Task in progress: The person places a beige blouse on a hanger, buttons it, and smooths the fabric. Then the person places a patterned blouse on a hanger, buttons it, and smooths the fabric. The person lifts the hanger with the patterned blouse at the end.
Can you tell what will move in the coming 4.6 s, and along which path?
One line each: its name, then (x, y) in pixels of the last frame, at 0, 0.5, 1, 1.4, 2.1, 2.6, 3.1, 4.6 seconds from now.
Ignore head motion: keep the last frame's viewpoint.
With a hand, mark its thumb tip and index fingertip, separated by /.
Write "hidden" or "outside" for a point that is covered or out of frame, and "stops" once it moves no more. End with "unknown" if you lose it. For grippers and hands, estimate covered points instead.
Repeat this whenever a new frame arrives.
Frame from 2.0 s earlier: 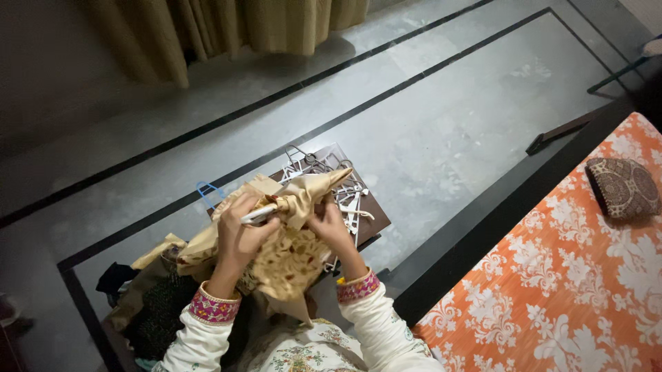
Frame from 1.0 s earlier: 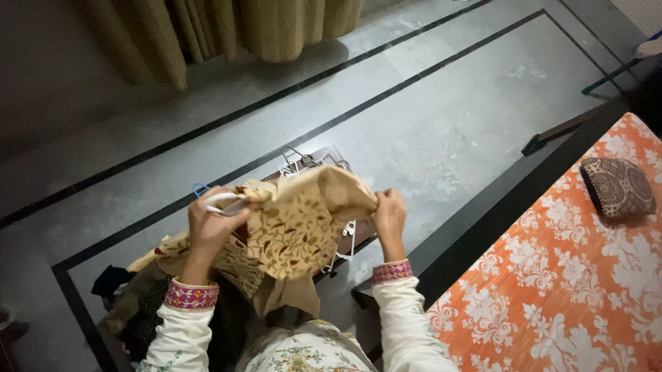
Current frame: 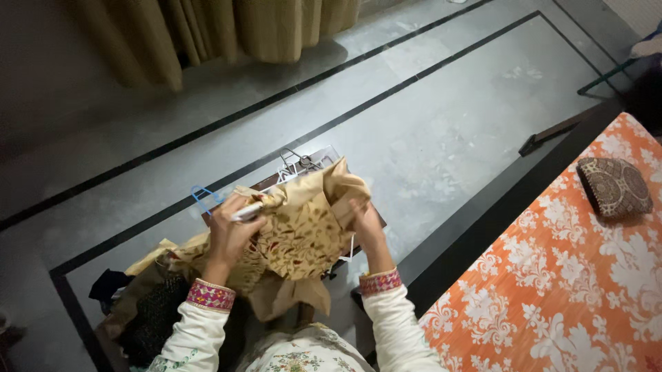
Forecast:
yellow leaf-patterned blouse: (287, 236) (287, 236) (290, 253) (283, 238) (282, 237) (284, 236) (277, 238) (283, 248)
white plastic hanger: (246, 212) (252, 221) (275, 242) (246, 217) (249, 219) (253, 222) (244, 213) (304, 206)
plain beige blouse: (290, 295) (286, 295) (273, 295) stops
left hand: (266, 217)/(259, 205) (268, 221)/(257, 208) (269, 230)/(268, 223) (261, 217)/(251, 206) (263, 220)/(255, 205) (269, 226)/(262, 207) (257, 220)/(247, 204) (282, 223)/(282, 209)
right hand: (350, 200)/(346, 189) (344, 215)/(352, 218) (392, 193)/(385, 191) (380, 212)/(393, 203) (342, 233)/(336, 219) (375, 212)/(377, 196) (451, 225)/(437, 229) (310, 217)/(322, 201)

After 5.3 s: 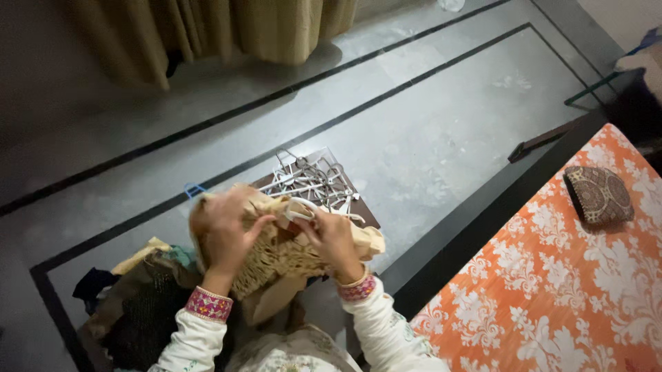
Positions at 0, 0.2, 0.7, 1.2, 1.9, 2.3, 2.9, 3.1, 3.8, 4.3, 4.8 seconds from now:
yellow leaf-patterned blouse: (274, 248) (252, 231) (232, 208) (240, 221) (269, 213) (212, 217) (278, 223) (272, 215) (282, 211) (284, 212) (281, 205)
white plastic hanger: (298, 211) (284, 215) (299, 212) (270, 237) (337, 207) (281, 198) (339, 195) (343, 189) (353, 190) stops
plain beige blouse: (271, 295) (268, 289) (255, 236) (244, 191) (291, 287) (148, 226) (178, 250) (224, 236) (240, 229) (230, 226) (224, 222)
left hand: (274, 218)/(252, 194) (248, 244)/(211, 224) (240, 240)/(211, 215) (272, 252)/(260, 230) (203, 231)/(220, 215) (88, 272)/(109, 228) (277, 271)/(250, 271) (280, 280)/(265, 280) (259, 280)/(252, 268) (258, 253)/(254, 242) (311, 200)/(311, 190)
right hand: (299, 221)/(301, 205) (283, 225)/(283, 210) (296, 220)/(288, 221) (262, 253)/(258, 243) (328, 211)/(320, 209) (271, 210)/(261, 207) (336, 200)/(333, 200) (340, 195)/(342, 194) (351, 192)/(356, 193) (353, 195)/(361, 200) (323, 205)/(338, 202)

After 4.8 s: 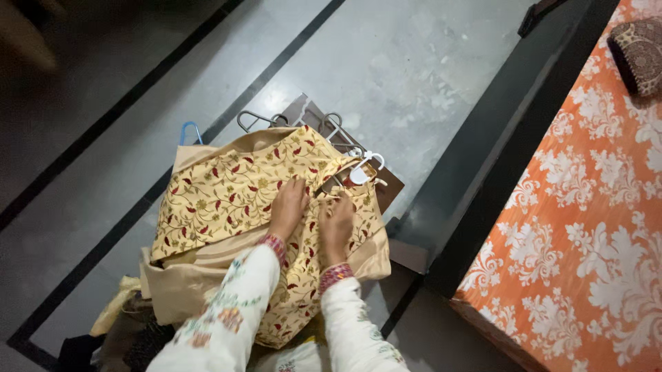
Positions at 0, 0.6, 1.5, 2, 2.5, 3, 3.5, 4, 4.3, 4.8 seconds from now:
left hand: (306, 197)/(303, 184) (330, 182)/(319, 182) (303, 199)/(306, 191) (301, 195)/(302, 193) (309, 196)/(308, 193) (316, 207)/(323, 190) (304, 200)/(307, 196) (306, 199)/(308, 195) (309, 197)/(308, 194) (313, 202)/(313, 199)
right hand: (323, 201)/(342, 192) (328, 209)/(340, 201) (325, 207)/(331, 194) (325, 211)/(326, 202) (331, 216)/(328, 212) (330, 213)/(334, 214) (325, 214)/(335, 194) (309, 209)/(317, 209) (310, 218)/(320, 210) (315, 217)/(324, 210)

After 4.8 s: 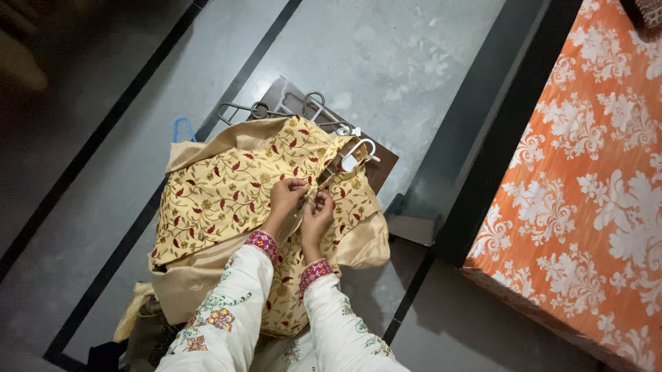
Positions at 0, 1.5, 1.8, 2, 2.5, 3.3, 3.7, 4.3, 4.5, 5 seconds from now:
left hand: (305, 187)/(305, 184) (307, 188)/(308, 185) (307, 187)/(310, 184) (305, 185)/(308, 183) (307, 187)/(309, 180) (304, 187)/(304, 184) (305, 190)/(305, 184) (289, 190)/(291, 188) (274, 199)/(277, 197) (271, 202)/(271, 199)
right hand: (309, 203)/(317, 194) (320, 195)/(316, 191) (316, 193)/(316, 189) (314, 193)/(314, 190) (312, 194)/(313, 191) (312, 192)/(313, 190) (314, 191)/(313, 192) (308, 197)/(310, 196) (300, 208)/(301, 207) (281, 217)/(287, 214)

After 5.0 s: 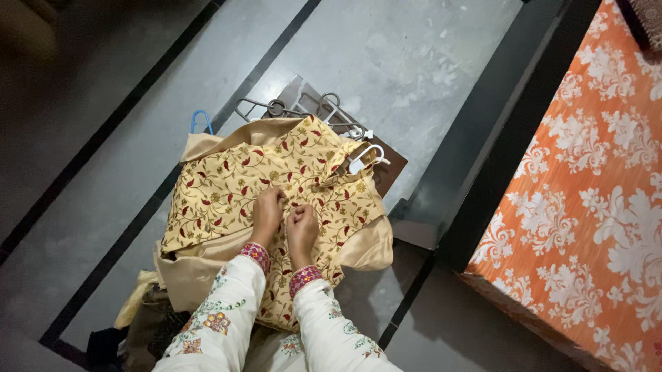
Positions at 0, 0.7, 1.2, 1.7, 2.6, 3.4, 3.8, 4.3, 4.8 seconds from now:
left hand: (281, 199)/(281, 197) (289, 198)/(288, 195) (295, 204)/(295, 200) (293, 209)/(293, 203) (292, 206)/(288, 201) (281, 207)/(284, 201) (285, 204)/(281, 193) (275, 233)/(284, 226) (258, 215)/(257, 212)
right hand: (291, 214)/(297, 212) (308, 212)/(305, 206) (308, 209)/(304, 204) (307, 213)/(305, 206) (293, 210)/(297, 207) (295, 207)/(294, 210) (300, 207)/(300, 206) (286, 219)/(293, 216) (294, 221)/(298, 216)

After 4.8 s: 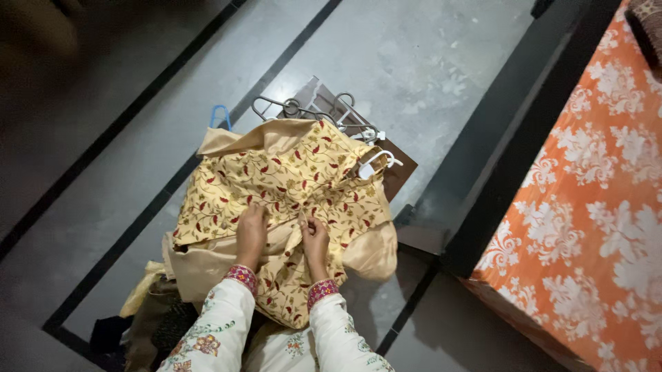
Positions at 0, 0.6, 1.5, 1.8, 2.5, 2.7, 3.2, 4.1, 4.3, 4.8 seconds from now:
yellow leaf-patterned blouse: (287, 209) (291, 209) (288, 198) (288, 197) (289, 199) (289, 199) (287, 197) stops
left hand: (267, 216)/(266, 213) (271, 223)/(268, 217) (302, 203)/(299, 199) (297, 203)/(296, 200) (296, 213)/(297, 207) (294, 215)/(295, 209) (293, 216)/(292, 210) (294, 211)/(291, 208) stops
right hand: (302, 224)/(306, 220) (299, 240)/(297, 234) (308, 205)/(316, 192) (298, 219)/(312, 210) (306, 220)/(303, 213) (304, 219)/(303, 213) (303, 218)/(304, 214) (304, 217)/(304, 212) stops

